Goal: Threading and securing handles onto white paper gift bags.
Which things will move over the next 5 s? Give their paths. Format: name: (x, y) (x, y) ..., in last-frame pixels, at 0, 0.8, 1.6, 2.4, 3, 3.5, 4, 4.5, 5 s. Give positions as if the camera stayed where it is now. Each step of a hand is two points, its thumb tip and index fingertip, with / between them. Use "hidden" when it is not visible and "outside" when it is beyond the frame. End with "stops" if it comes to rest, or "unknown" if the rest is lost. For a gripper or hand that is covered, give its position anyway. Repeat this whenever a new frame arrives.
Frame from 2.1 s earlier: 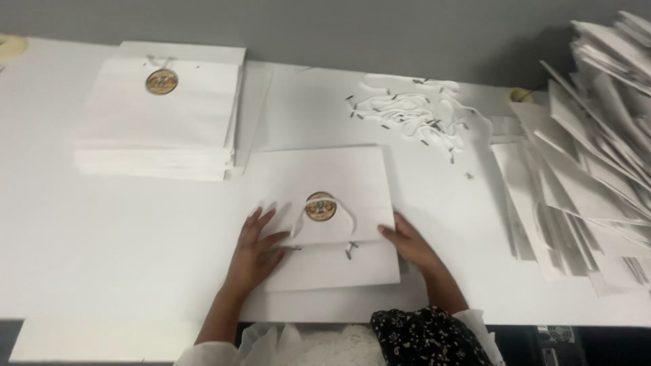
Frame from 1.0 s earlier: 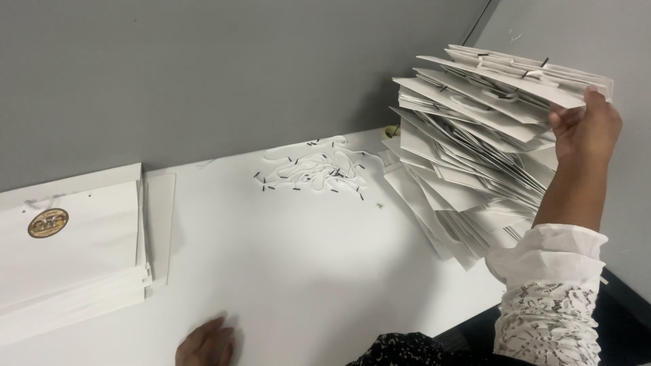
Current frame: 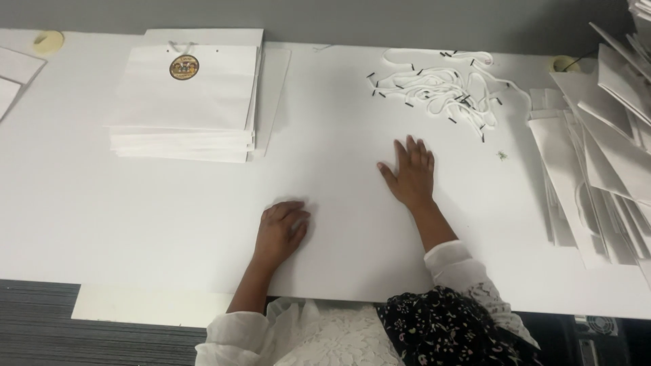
white cord handle with black tips: hidden (430, 122) (389, 172) (375, 147) (375, 185) (391, 154) (405, 195) (361, 178) (369, 163)
white cord handle with black tips: hidden hidden (414, 131) (412, 131) (398, 165) (404, 129) stops
left hand: (303, 225)/(304, 215) (287, 238)/(289, 230) stops
right hand: (381, 166)/(398, 142) (415, 143)/(427, 129) (385, 205)/(389, 191) (403, 173)/(421, 156) (367, 221)/(365, 215) (419, 168)/(411, 161) (402, 223)/(398, 216) (385, 172)/(375, 167) (390, 165)/(382, 158)

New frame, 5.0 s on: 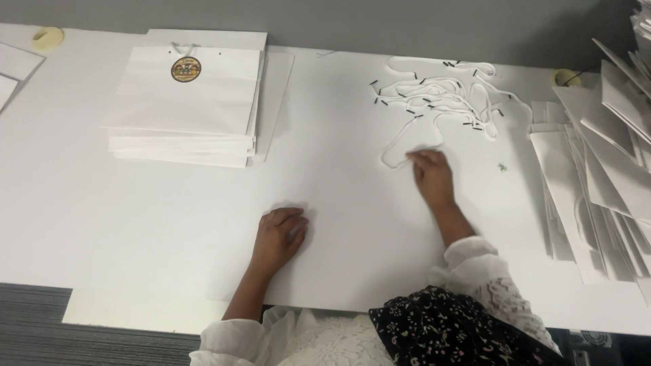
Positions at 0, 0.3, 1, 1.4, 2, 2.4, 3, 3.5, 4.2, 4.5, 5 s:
white paper gift bag with round logo: (187, 85) (187, 85) (187, 85) (187, 85) (181, 88) (191, 94) (262, 183) (302, 220) (318, 231) stops
white cord handle with black tips: (395, 161) (368, 234) (365, 225) (389, 202) (335, 239) (341, 233) (330, 228) (340, 210) (319, 216) stops
white cord handle with black tips: (434, 127) (434, 127) (418, 154) (423, 151) stops
left hand: (302, 232)/(303, 224) (302, 231)/(304, 222) (300, 234)/(301, 226) (298, 233)/(299, 224) (255, 140)/(227, 109) (257, 150)/(231, 128) (315, 254)/(317, 236) (282, 228)/(257, 196) (278, 252)/(281, 245) (274, 251)/(274, 248) (272, 250)/(278, 242)
right hand: (417, 164)/(408, 156) (376, 243)/(368, 242) (398, 199)/(397, 194) (432, 173)/(432, 169) (372, 206)/(370, 199) (381, 200)/(381, 183) (392, 192)/(393, 185) (427, 177)/(430, 173) (428, 177)/(438, 165) (400, 195)/(408, 183) (336, 240)/(343, 227)

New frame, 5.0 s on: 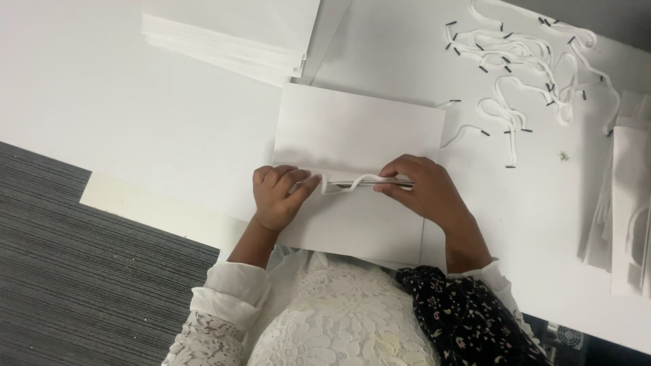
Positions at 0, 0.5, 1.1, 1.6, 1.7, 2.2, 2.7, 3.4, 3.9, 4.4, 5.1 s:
white paper gift bag with round logo: (356, 177) (352, 182) (345, 193) (353, 189) (352, 184) (349, 161) (355, 163) (359, 163) (360, 162) stops
white cord handle with black tips: (454, 136) (454, 136) (454, 136) (454, 136) (454, 136) (470, 102) (397, 186) (382, 181) stops
left hand: (310, 184)/(318, 177) (311, 181)/(326, 176) (318, 181)/(318, 177) (319, 168)/(315, 167) (315, 166)/(310, 169) (310, 151)/(305, 156) (312, 146)/(308, 157) (318, 144)/(312, 159) (324, 156)/(315, 152) (331, 167)/(320, 138) (319, 151)/(318, 150)
right hand: (377, 188)/(386, 176) (418, 121)/(426, 97) (366, 187)/(371, 170) (405, 129)/(403, 122) (447, 129)/(444, 120) (438, 107)/(452, 105) (381, 165)/(371, 159) (319, 200)/(325, 190) (347, 169)/(342, 161) (344, 166)/(342, 158) (339, 169)/(339, 163)

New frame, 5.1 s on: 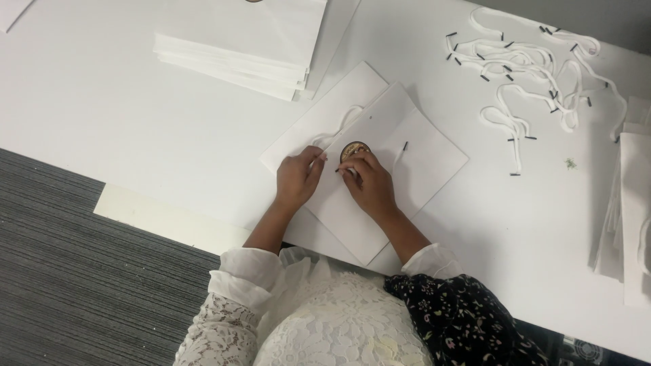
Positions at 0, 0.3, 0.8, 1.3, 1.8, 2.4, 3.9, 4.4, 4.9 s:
white cord handle with black tips: (380, 175) (380, 178) (372, 176) (365, 177) (361, 178) (361, 178) (366, 181) stops
right hand: (342, 174)/(342, 168) (342, 172)/(347, 165) (346, 173)/(344, 162) (340, 164)/(340, 160) (336, 164)/(337, 161) (332, 159)/(335, 156) (335, 162)/(339, 159) (332, 164)/(338, 163) (329, 164)/(337, 165)

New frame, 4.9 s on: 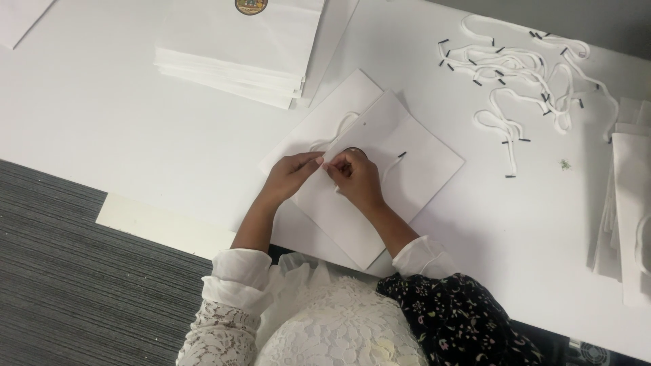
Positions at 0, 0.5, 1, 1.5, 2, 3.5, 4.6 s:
white paper gift bag with round logo: (361, 169) (361, 168) (360, 168) (360, 171) (359, 173) (375, 180) (377, 181)
white cord handle with black tips: (359, 185) (359, 184) (359, 185) (377, 198) (379, 194) (380, 182) (381, 182)
left hand: (318, 161)/(322, 157) (311, 160)/(319, 159) (312, 153)/(315, 147) (346, 145)/(341, 130) (354, 138)/(351, 130) (352, 147)/(365, 126) (355, 139)/(368, 127)
right hand: (327, 166)/(335, 167) (324, 171)/(334, 168) (324, 173)/(332, 166) (389, 172)/(410, 154) (398, 163)/(396, 159) (379, 131)/(381, 129) (376, 130)/(379, 129)

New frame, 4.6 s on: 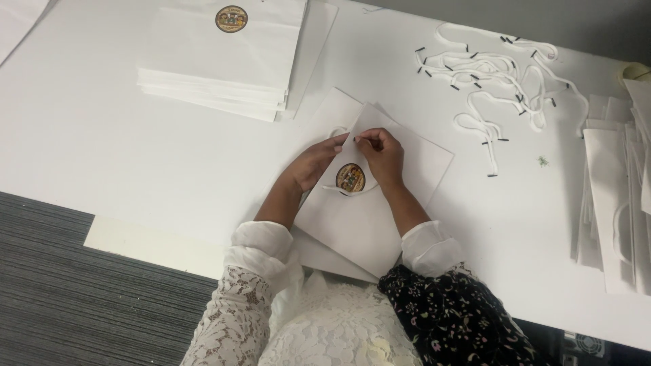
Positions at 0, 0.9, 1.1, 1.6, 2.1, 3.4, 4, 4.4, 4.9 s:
white paper gift bag with round logo: (362, 188) (360, 186) (359, 185) (366, 190) (365, 185) outside outside hidden hidden
white cord handle with black tips: (367, 189) (366, 184) (372, 176) (381, 179) (384, 173) outside hidden hidden hidden
white cord handle with black tips: (469, 123) (469, 123) (469, 123) (469, 123) (469, 123) (469, 123) (469, 123) (469, 123) (468, 108)
left hand: (339, 148)/(351, 136) (333, 134)/(347, 133) (335, 149)/(333, 129) (322, 187)/(313, 164) (350, 210)/(341, 158) (310, 188)/(306, 172) (311, 182)/(308, 166) (309, 178)/(305, 163) (314, 171)/(311, 157)
right hand: (359, 139)/(361, 138) (361, 142)/(361, 136) (373, 156)/(375, 143) (415, 188)/(442, 165) (402, 197)/(404, 193) outside outside (441, 157)/(454, 140) (442, 158)/(458, 142)

